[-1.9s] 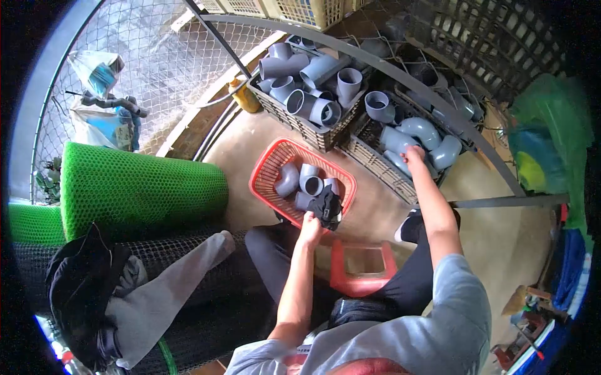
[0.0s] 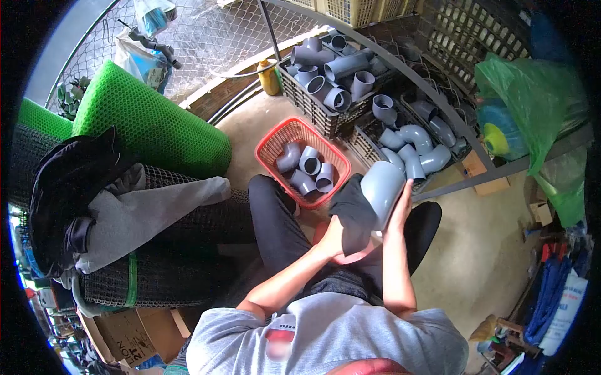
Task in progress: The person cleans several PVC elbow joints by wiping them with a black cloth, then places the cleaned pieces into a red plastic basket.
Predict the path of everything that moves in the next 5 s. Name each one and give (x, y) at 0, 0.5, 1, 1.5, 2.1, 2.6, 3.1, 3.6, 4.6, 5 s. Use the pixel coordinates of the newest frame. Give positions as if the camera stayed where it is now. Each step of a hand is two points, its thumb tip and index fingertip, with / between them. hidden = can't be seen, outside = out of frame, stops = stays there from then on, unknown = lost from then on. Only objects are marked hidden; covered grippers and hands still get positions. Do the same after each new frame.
black cloth: (353, 214) (355, 198) (351, 199) (345, 209) (345, 189) (334, 175) (354, 193) (342, 211) (325, 194) (303, 184)
grey PVC elbow joint: (382, 190) (383, 186) (378, 200) (373, 211) (370, 207) (365, 206) (382, 194) (369, 199) (352, 193) (338, 190)
left hand: (363, 230)/(366, 204) (365, 212)/(363, 188) (362, 212)/(361, 188) (354, 215)/(354, 194) (353, 199)/(354, 191) (346, 198)/(344, 176) (371, 210)/(369, 197) (357, 211)/(356, 204) (330, 196)/(335, 180) (307, 178)/(324, 171)
right hand: (411, 180)/(394, 178) (379, 193)/(391, 178) (375, 198)/(373, 190) (374, 199)/(367, 197) (363, 181)/(351, 185) (363, 188)/(357, 180) (381, 198)/(384, 185) (380, 200)/(375, 183) (368, 195)/(378, 176) (355, 209)/(376, 182)

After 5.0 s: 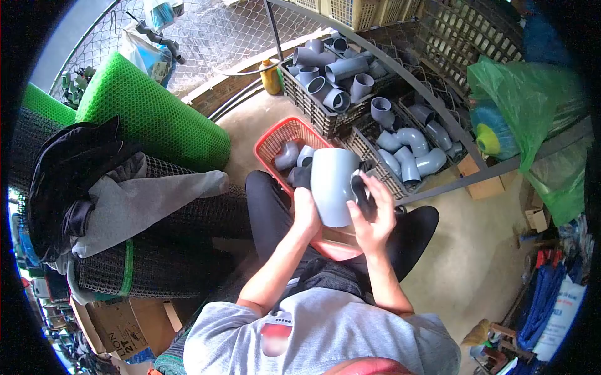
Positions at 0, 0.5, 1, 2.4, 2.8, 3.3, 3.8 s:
black cloth: (300, 177) (332, 210) (310, 193) (311, 177) (322, 186) (323, 188) (327, 183)
grey PVC elbow joint: (334, 186) (320, 190) (332, 194) (317, 160) stops
grey PVC elbow joint: (408, 165) (408, 165) (408, 165) (408, 165) (408, 165) (406, 159) (398, 148)
left hand: (304, 171)/(321, 166) (294, 178)/(320, 169) (317, 188)/(316, 173) (315, 185)/(313, 180) (320, 192)/(323, 183) (321, 194)/(325, 183) (321, 184)/(327, 177)
right hand: (350, 201)/(370, 175) (351, 222)/(352, 202) (337, 211)/(350, 177) (321, 169)/(313, 175) (390, 156)/(396, 152) (383, 162)/(393, 159) (401, 141)/(407, 143)

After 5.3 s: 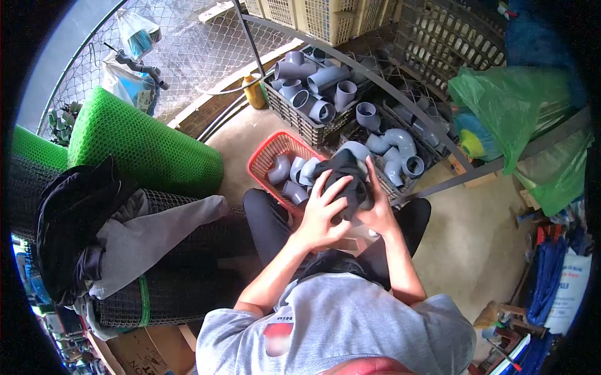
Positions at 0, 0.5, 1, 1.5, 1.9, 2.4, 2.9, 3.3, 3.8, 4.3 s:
black cloth: (346, 183) (334, 201) (336, 183) (342, 175) (354, 191) (382, 206) (369, 201) (351, 177) (360, 188) (348, 174)
grey PVC elbow joint: (357, 157) (358, 164) (367, 170) (368, 195) (375, 207) (361, 178) (375, 224) (353, 216) (350, 220) (354, 208)
left hand: (344, 220)/(346, 204) (328, 181)/(336, 173) (348, 203)/(342, 174) (347, 189)/(351, 171) (355, 225)/(364, 194) (370, 236)/(374, 226) (366, 236)/(377, 210) (352, 201)/(358, 178) (350, 210)/(355, 194) (347, 203)/(344, 181)
right hand: (347, 207)/(373, 159) (344, 200)/(390, 156) (378, 172)/(363, 165) (379, 184)/(371, 167) (382, 181)/(360, 177) (365, 216)/(361, 205) (372, 202)/(370, 194) (380, 187)/(364, 175) (368, 194)/(348, 187) (368, 186)/(372, 167)

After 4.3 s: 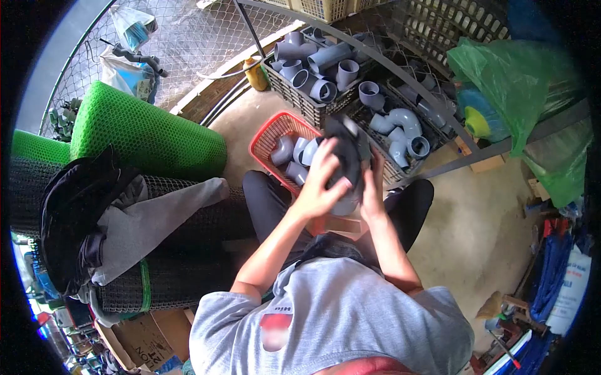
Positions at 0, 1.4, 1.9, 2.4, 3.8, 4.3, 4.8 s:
black cloth: (344, 152) (312, 188) (320, 186) (308, 179) (351, 192) (315, 180) (351, 152)
grey PVC elbow joint: (349, 187) (340, 195) (340, 198) (344, 181) (343, 161) (307, 161) (319, 174)
left hand: (344, 182)/(340, 159) (322, 203)/(319, 178) (322, 210)/(327, 194) (313, 194)/(316, 181) (315, 173)/(319, 159) (302, 181)/(319, 173) (321, 195)/(297, 150)
right hand: (365, 164)/(370, 145) (348, 178)/(336, 166) (349, 181)/(353, 165) (375, 165)/(345, 163) (365, 176)/(349, 166) (331, 194)/(334, 160) (351, 163)/(342, 151)

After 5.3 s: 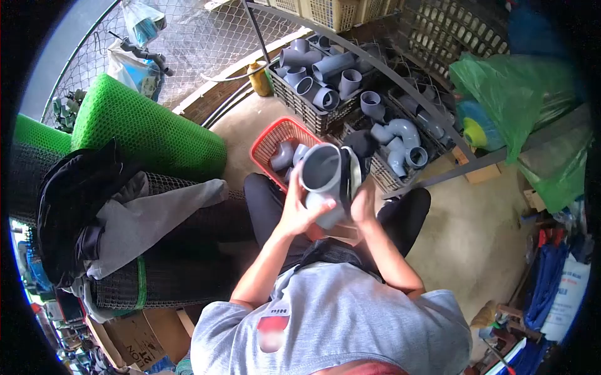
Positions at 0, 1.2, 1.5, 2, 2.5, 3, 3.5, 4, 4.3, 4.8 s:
black cloth: (355, 164) (356, 174) (344, 190) (332, 190) (342, 208) (328, 233) (326, 234) (344, 200) (326, 199) (321, 189)
grey PVC elbow joint: (325, 183) (331, 193) (311, 174) (313, 198) (300, 179) (292, 163) (288, 149) stops
grey PVC elbow joint: (416, 157) (416, 157) (416, 157) (416, 157) (416, 157) (416, 157) (416, 157) (416, 157) (418, 158) (397, 151)
left hand: (335, 203)/(307, 156) (350, 218)/(331, 167) (297, 173)/(309, 162) (305, 193)/(307, 174) (291, 164)/(298, 172) (287, 145)/(275, 174) (293, 150)/(278, 159) (344, 200)/(345, 196) (325, 198)/(328, 192) (319, 188)/(325, 179)
right hand: (354, 178)/(352, 162) (362, 180)/(352, 169) (349, 195)/(345, 175) (343, 195)/(334, 183) (338, 220)/(342, 216) (328, 243)/(331, 237) (328, 243)/(328, 234) (370, 165)/(370, 169) (397, 158)/(410, 156) (398, 161)/(398, 161)

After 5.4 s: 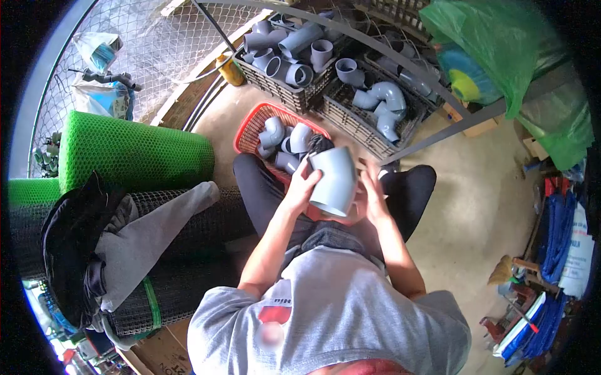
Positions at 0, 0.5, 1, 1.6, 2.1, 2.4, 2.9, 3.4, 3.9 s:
black cloth: (319, 146) (319, 163) (330, 170) (320, 152) (338, 179) (341, 176) (349, 185) (328, 183) (323, 178)
grey PVC elbow joint: (334, 180) (336, 173) (327, 175) (332, 185) (335, 192) (344, 194) (342, 167) (317, 161) (320, 158)
left hand: (322, 169)/(321, 153) (324, 179)/(319, 159) (329, 184)/(332, 172) (315, 168)/(319, 153) (331, 189)/(340, 176) (336, 196)/(347, 180) (341, 198)/(353, 186) (329, 209)/(339, 193) (323, 196)/(326, 179)
right hand: (362, 173)/(353, 169) (353, 161)/(344, 152) (340, 172)/(333, 156) (356, 172)/(357, 150) (344, 177)/(333, 159) (357, 170)/(333, 161) (367, 159)/(342, 155) (350, 163)/(318, 164) (350, 156)/(323, 156)

